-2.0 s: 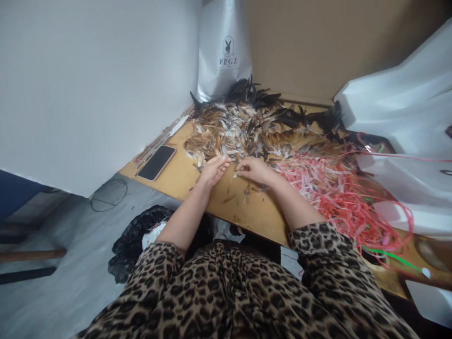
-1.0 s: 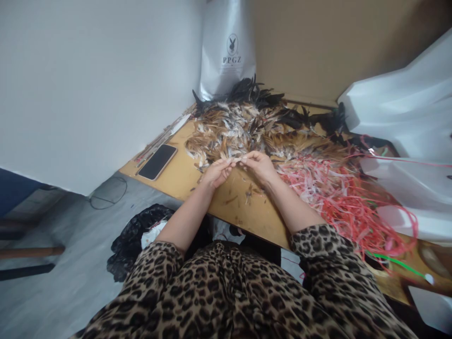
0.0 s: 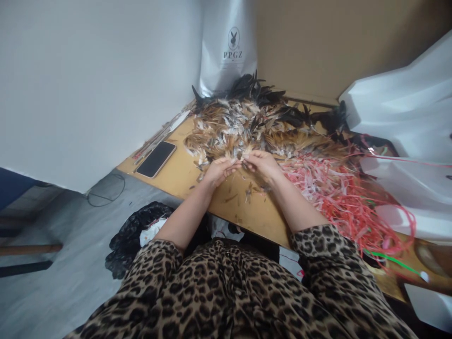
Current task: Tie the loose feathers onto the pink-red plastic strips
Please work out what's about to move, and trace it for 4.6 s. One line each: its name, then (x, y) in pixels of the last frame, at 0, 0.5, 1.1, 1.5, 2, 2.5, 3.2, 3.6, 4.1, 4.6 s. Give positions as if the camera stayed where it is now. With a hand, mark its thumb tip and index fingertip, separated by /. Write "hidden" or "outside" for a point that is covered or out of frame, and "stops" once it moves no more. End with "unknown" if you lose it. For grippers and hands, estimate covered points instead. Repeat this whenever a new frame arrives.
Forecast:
right hand: (245, 156)/(245, 160) (240, 159)/(240, 162) (250, 158)/(249, 159) (249, 164)/(249, 166) (248, 153)/(249, 155) (240, 159)/(240, 159) (240, 159)/(243, 162) (247, 157)/(248, 159) (247, 165)/(247, 167) (247, 157)/(248, 158)

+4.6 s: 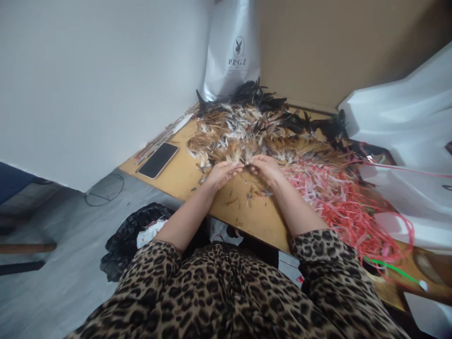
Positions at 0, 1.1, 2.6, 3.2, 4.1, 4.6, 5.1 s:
left hand: (237, 164)/(240, 164) (239, 165)/(240, 164) (244, 171)/(244, 171) (239, 165)/(241, 165) stops

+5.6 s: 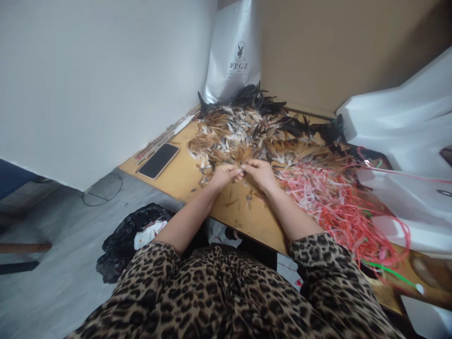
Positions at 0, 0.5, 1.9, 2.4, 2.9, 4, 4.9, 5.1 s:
bunch of brown feathers: (242, 156) (244, 156) (237, 155) (227, 153) (229, 154) (235, 156) (239, 157) (241, 156)
left hand: (243, 170)/(243, 173) (243, 171)/(243, 175) (240, 168)/(243, 168) (229, 160)/(232, 160) (232, 162)/(235, 161) (236, 168)/(239, 166) (241, 169)/(243, 171) (242, 169)/(243, 173)
right hand: (242, 167)/(244, 169) (242, 168)/(244, 170) (238, 171)/(239, 165) (254, 166)/(251, 166) (247, 170)/(244, 169) (248, 162)/(246, 163) (243, 166)/(244, 168) (242, 166)/(244, 167)

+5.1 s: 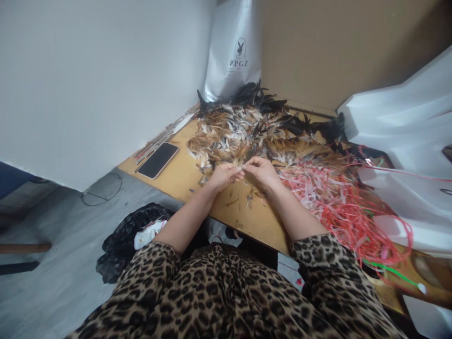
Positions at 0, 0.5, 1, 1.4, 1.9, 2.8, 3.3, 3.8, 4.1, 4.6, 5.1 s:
bunch of brown feathers: (241, 155) (243, 156) (228, 151) (227, 150) (235, 154) (240, 154) (235, 153) (235, 153) (225, 151) (226, 150) (235, 154)
left hand: (243, 169)/(243, 172) (244, 170)/(243, 173) (232, 160)/(235, 161) (233, 160)/(235, 161) (240, 165)/(241, 167) (242, 169)/(244, 170) (238, 165)/(241, 164) (238, 165)/(241, 166) (231, 160)/(232, 161) (233, 161)/(235, 162) (239, 167)/(242, 167)
right hand: (242, 166)/(245, 167) (245, 162)/(249, 168) (251, 166)/(252, 167) (252, 167)/(252, 168) (246, 163)/(249, 166) (243, 165)/(244, 166) (239, 170)/(240, 164) (239, 169)/(241, 165) (248, 171)/(249, 173) (248, 168)/(247, 171) (243, 164)/(244, 165)

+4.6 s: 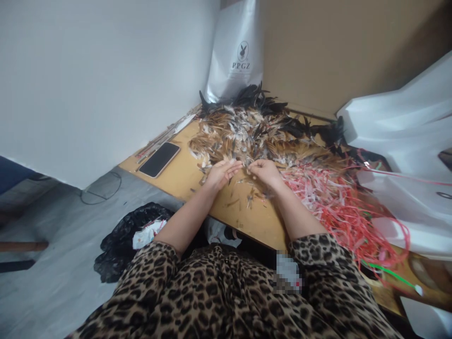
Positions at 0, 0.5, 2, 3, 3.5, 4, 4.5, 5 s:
bunch of brown feathers: (228, 151) (237, 155) (244, 156) (220, 148) (228, 150) (234, 152) (235, 152) (218, 146)
left hand: (234, 161)/(237, 162) (241, 167)/(244, 167) (244, 170)/(244, 173) (226, 156)/(228, 155) (232, 161)/(234, 161) (236, 163)/(236, 164) (237, 164)/(238, 166) (224, 155)/(225, 157)
right hand: (249, 169)/(248, 171) (245, 165)/(245, 166) (244, 165)/(246, 167) (238, 172)/(238, 174) (241, 159)/(241, 159) (238, 162)/(239, 162) (238, 161)/(240, 163) (234, 172)/(234, 173)

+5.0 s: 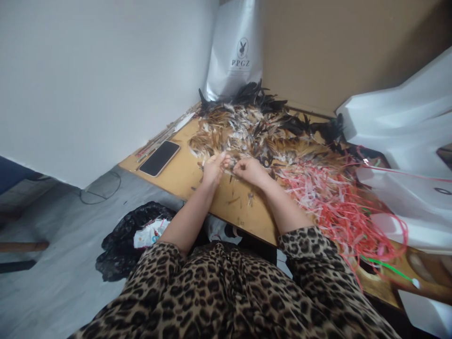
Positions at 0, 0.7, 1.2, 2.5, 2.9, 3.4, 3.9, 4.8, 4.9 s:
bunch of brown feathers: (218, 144) (221, 146) (231, 150) (237, 150) (231, 149) (236, 149) (244, 154) (235, 147) (222, 143)
left hand: (225, 153)/(226, 155) (226, 154)/(227, 155) (234, 160)/(235, 161) (239, 163)/(239, 166) (234, 159)/(236, 160) (238, 161)/(240, 163) (243, 166)/(244, 171) (234, 159)/(235, 163) (228, 155)/(230, 158)
right hand: (234, 170)/(234, 172) (241, 160)/(241, 162) (238, 158)/(237, 158) (240, 159)/(240, 160) (234, 166)/(234, 156) (236, 167)/(239, 165) (240, 165)/(245, 166) (241, 158)/(240, 158) (242, 159)/(240, 159)

